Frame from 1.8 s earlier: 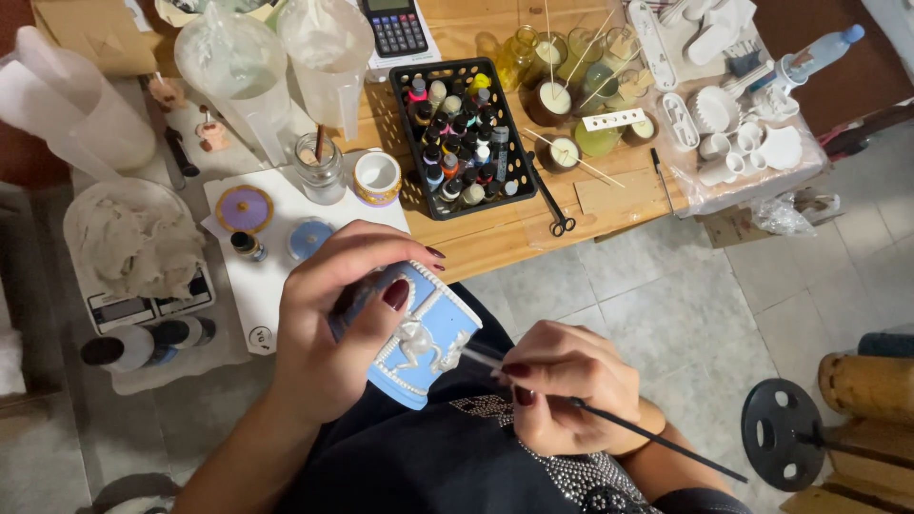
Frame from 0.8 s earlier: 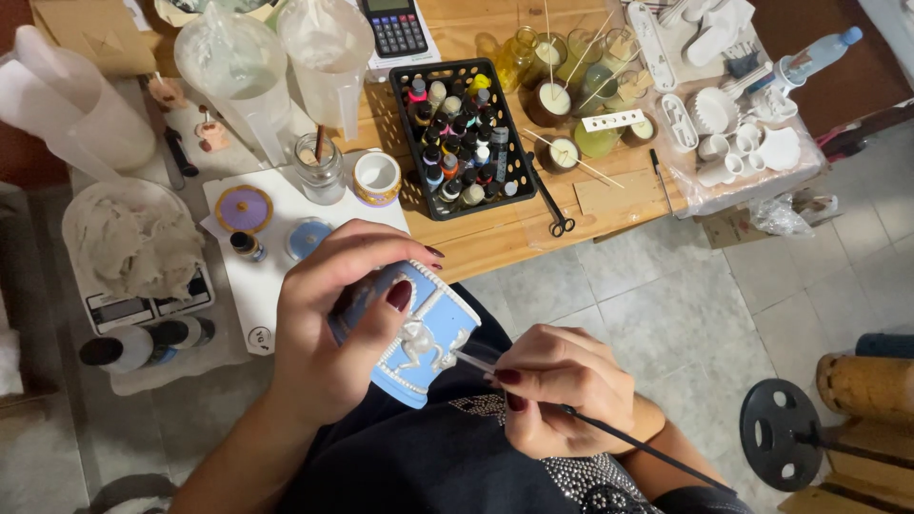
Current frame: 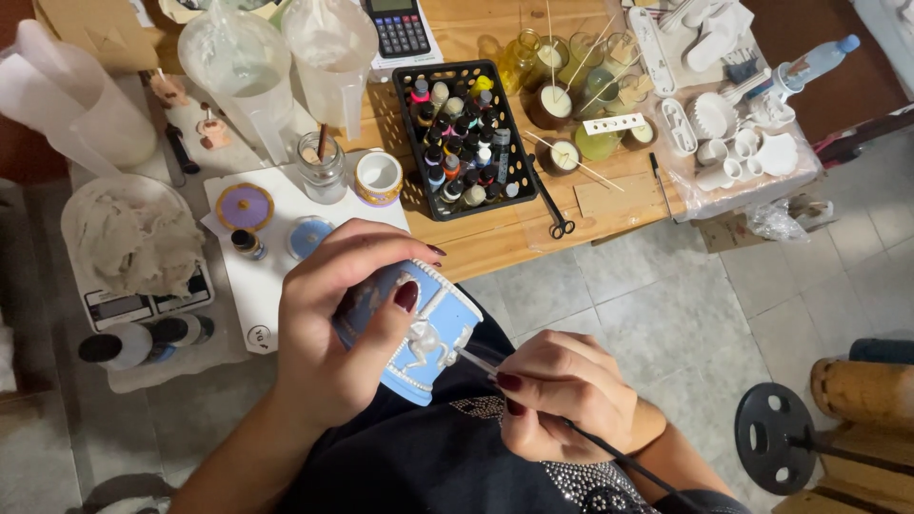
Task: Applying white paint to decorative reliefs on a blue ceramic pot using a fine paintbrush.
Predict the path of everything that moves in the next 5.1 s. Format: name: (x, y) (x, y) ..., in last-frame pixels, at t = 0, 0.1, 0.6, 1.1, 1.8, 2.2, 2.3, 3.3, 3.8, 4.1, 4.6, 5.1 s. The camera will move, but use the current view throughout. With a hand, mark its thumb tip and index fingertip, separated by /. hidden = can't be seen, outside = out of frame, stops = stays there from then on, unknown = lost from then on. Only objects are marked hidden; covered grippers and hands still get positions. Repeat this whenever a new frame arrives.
fine black-handled paintbrush: (583, 431) (582, 431) (589, 420) (610, 408) (590, 405) (589, 405) (596, 408) (600, 428) (592, 409) (589, 413) (588, 405) (593, 401)
left hand: (404, 291)/(421, 251) (404, 291)/(421, 251) (394, 295)/(417, 258) (387, 282)/(418, 255) (383, 277)/(427, 260) (379, 279)/(425, 259) (380, 278)/(425, 257) (376, 280)/(416, 247) (382, 285)/(417, 250) (382, 290)/(417, 250) (390, 285)/(415, 251) (399, 306)/(417, 256)
right hand: (508, 388)/(515, 377) (506, 388)/(513, 377) (518, 373)/(522, 365) (536, 390)/(543, 377) (514, 373)/(522, 357) (516, 375)/(524, 359) (516, 374)/(521, 358) (509, 386)/(515, 368) (510, 375)/(517, 360) stops

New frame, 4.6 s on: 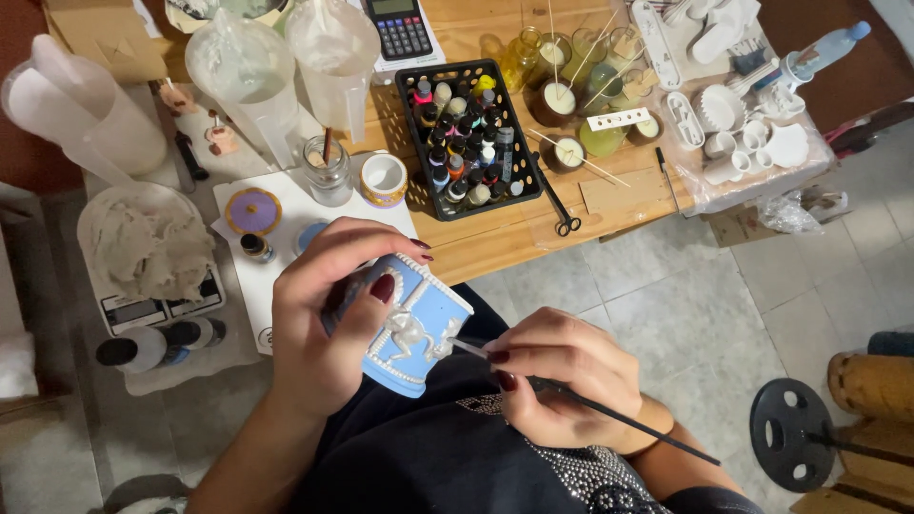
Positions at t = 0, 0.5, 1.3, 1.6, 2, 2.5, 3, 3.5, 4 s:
blue ceramic pot with white horse reliefs: (403, 326) (401, 329) (397, 334) (396, 337) (394, 335) (394, 332) (396, 328) (320, 331) (277, 324)
fine black-handled paintbrush: (583, 401) (587, 397) (583, 399) (583, 405) (581, 405) (580, 405) (576, 404) (574, 304) (422, 265)
left hand: (384, 285)/(408, 251) (392, 305)/(409, 255) (395, 317)/(408, 257) (394, 316)/(406, 261) (391, 318)/(404, 258) (376, 309)/(391, 254) (359, 307)/(390, 255) (258, 307)/(307, 257) (206, 300)/(260, 254)
right hand: (503, 367)/(508, 355) (507, 371)/(510, 358) (503, 374)/(505, 361) (504, 374)/(506, 362) (503, 376)/(504, 363) (503, 377)/(503, 365) (500, 380)/(499, 364) (527, 290)/(525, 279) (416, 273)/(411, 265)

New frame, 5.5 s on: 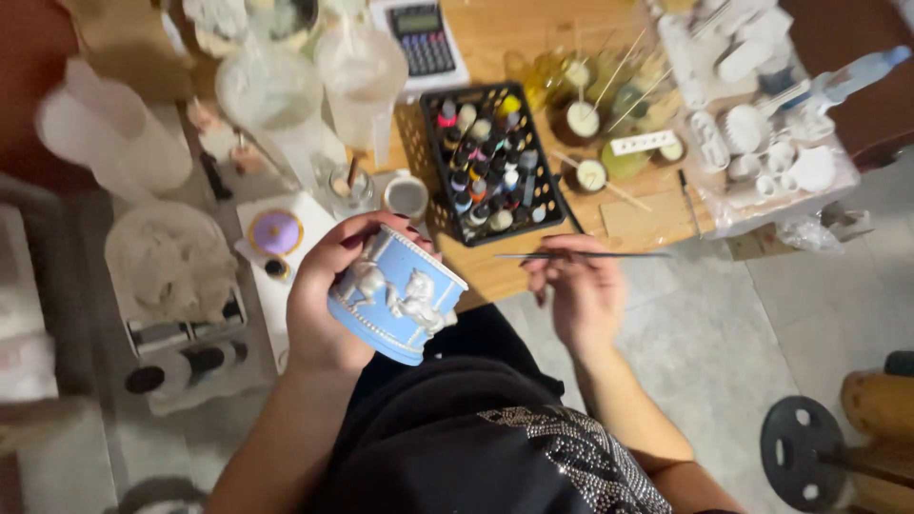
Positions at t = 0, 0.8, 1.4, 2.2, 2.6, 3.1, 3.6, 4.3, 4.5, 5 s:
blue ceramic pot with white horse reliefs: (397, 294) (477, 338) (482, 334) (484, 331) (489, 338) (490, 335) (493, 332) (488, 328) (486, 326) (479, 328)
fine black-handled paintbrush: (583, 256) (702, 487) (699, 483) (702, 470) (708, 470) (692, 473) (694, 470) (674, 476) (679, 472) (683, 465)
left hand: (348, 246)/(393, 220) (433, 263)/(508, 250) (434, 255)/(511, 242) (442, 271)/(494, 232) (462, 284)/(504, 241) (464, 287)/(502, 242) (465, 293)/(502, 239) (456, 278)/(497, 237) (449, 272)/(490, 236) (442, 277)/(483, 239)
right hand: (559, 261)/(549, 247) (629, 450)/(624, 430) (624, 435)/(622, 417) (630, 434)/(620, 413) (636, 428)/(622, 410) (624, 429)/(617, 412) (623, 428)/(615, 412) (611, 426)/(607, 412) (614, 424)/(609, 410) (619, 423)/(609, 411)

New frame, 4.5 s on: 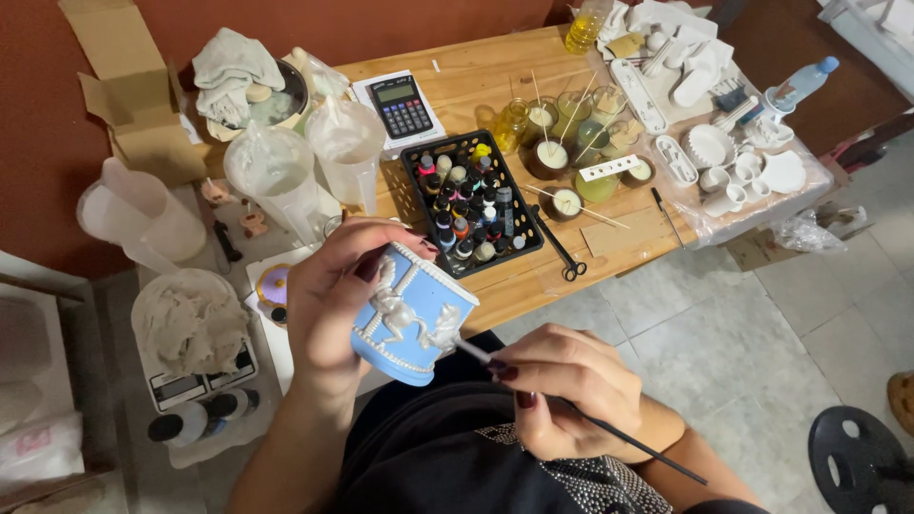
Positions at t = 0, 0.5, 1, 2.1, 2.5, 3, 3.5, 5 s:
blue ceramic pot with white horse reliefs: (411, 314) (407, 317) (315, 360) (347, 364) (370, 333) (386, 359) (389, 359) (397, 360)
fine black-handled paintbrush: (580, 411) (582, 405) (472, 312) (434, 315) (535, 275) (557, 364) (564, 383) (567, 374)
left hand: (372, 272)/(407, 242) (368, 277)/(403, 246) (256, 338)/(306, 308) (298, 343)/(331, 322) (320, 301)/(363, 283) (344, 293)/(401, 291) (351, 291)/(408, 290) (359, 293)/(414, 289)
right hand: (525, 381)/(517, 368) (529, 379)/(517, 369) (457, 319)/(450, 314) (423, 325)/(425, 323) (505, 287)/(500, 278) (479, 381)/(479, 366) (477, 391)/(475, 378) (493, 386)/(487, 380)

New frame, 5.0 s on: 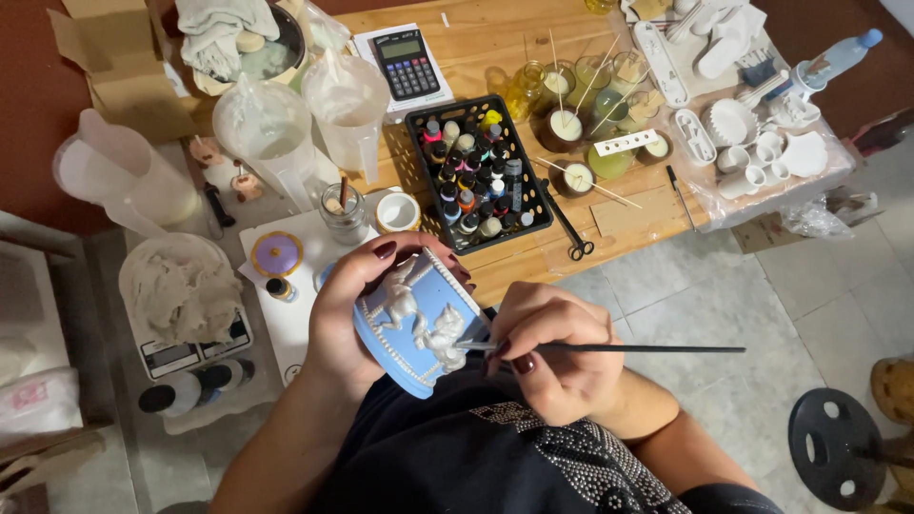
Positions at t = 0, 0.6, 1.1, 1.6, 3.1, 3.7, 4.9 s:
blue ceramic pot with white horse reliefs: (418, 323) (376, 315) (364, 321) (371, 314) (389, 263) (392, 262) (392, 256)
fine black-handled paintbrush: (600, 348) (499, 252) (440, 288) (435, 288) (586, 338) (591, 352) (596, 356)
left hand: (381, 251)/(438, 250) (347, 340)/(370, 277) (349, 332)/(354, 289) (363, 325)/(361, 284) (409, 305)/(378, 212) (418, 307)/(384, 212) (437, 330)/(367, 203)
right hand: (521, 356)/(515, 349) (494, 265)/(487, 258) (433, 299)/(430, 293) (429, 298)/(427, 292) (488, 312)/(491, 303) (485, 319)/(494, 308) (511, 341)/(529, 327)

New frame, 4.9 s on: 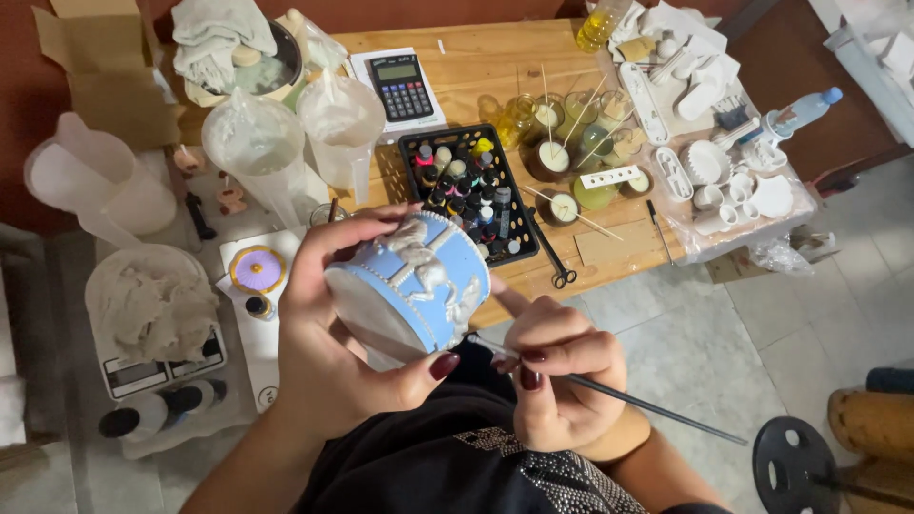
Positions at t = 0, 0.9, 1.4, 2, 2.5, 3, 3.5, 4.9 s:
fine black-handled paintbrush: (606, 390) (598, 411) (597, 410) (603, 411) (599, 413) (600, 414) (572, 389) (582, 386)
left hand: (450, 360)/(386, 234) (455, 371)/(383, 233) (455, 369)/(383, 233) (454, 371)/(385, 233) (451, 364)/(385, 233) (442, 354)/(388, 230) (383, 331)/(390, 216) (392, 338)/(396, 220)

